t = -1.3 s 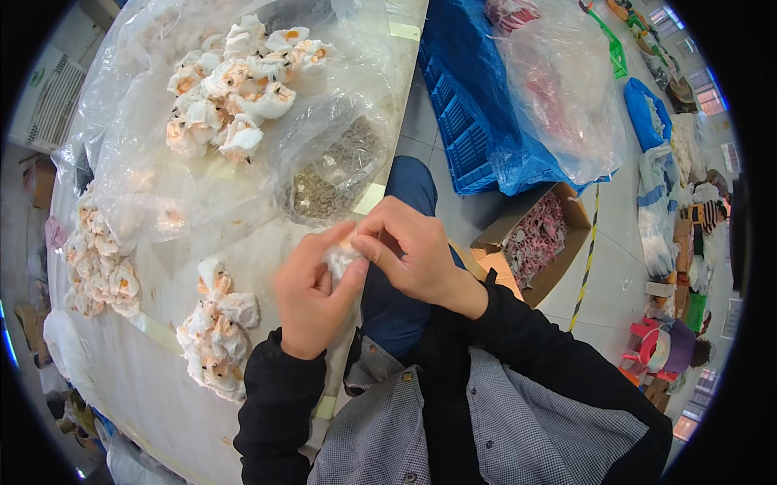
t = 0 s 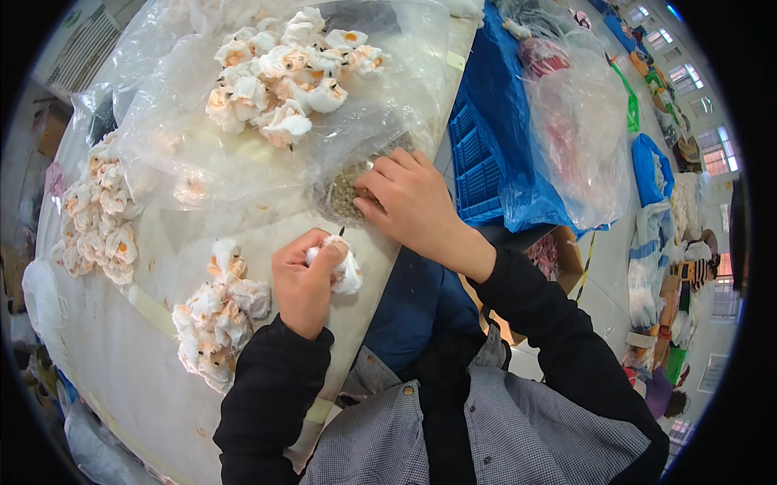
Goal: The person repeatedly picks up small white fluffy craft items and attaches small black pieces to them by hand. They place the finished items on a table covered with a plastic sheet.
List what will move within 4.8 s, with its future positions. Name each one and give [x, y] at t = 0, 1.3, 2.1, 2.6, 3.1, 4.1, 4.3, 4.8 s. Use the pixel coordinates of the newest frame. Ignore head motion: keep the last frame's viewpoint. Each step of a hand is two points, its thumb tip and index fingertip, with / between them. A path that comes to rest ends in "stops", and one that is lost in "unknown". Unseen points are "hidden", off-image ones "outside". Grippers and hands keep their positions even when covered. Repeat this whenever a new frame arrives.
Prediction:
left hand: [340, 245]/[342, 260] [351, 249]/[350, 259] [351, 247]/[349, 257] [349, 248]/[348, 257] [352, 249]/[348, 257] [354, 252]/[350, 250] stops
right hand: [363, 198]/[368, 193] [375, 198]/[369, 190] [361, 211]/[361, 200] [355, 211]/[360, 204] [352, 210]/[356, 201] [357, 194]/[363, 189] [361, 189]/[365, 187] [374, 193]/[371, 186]

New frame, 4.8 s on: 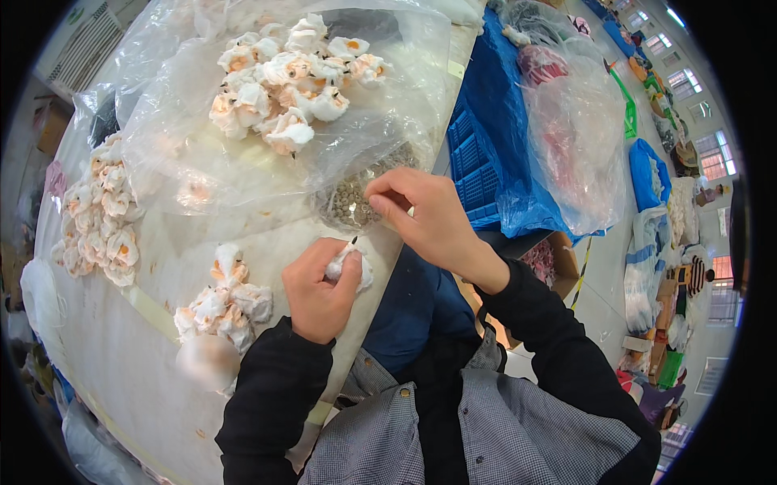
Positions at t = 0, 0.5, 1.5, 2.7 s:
white fluffy plush piece with black peg: [351, 267] [354, 267] [363, 277] [354, 237]
small translucent washer: [367, 199] [364, 246] hidden hidden
left hand: [354, 256]/[351, 251] [360, 261]/[358, 254] [361, 268]/[365, 257] [352, 231]/[354, 221]
right hand: [375, 200]/[372, 193] [368, 241]/[360, 243] [374, 262]/[380, 256] [379, 224]/[377, 224]

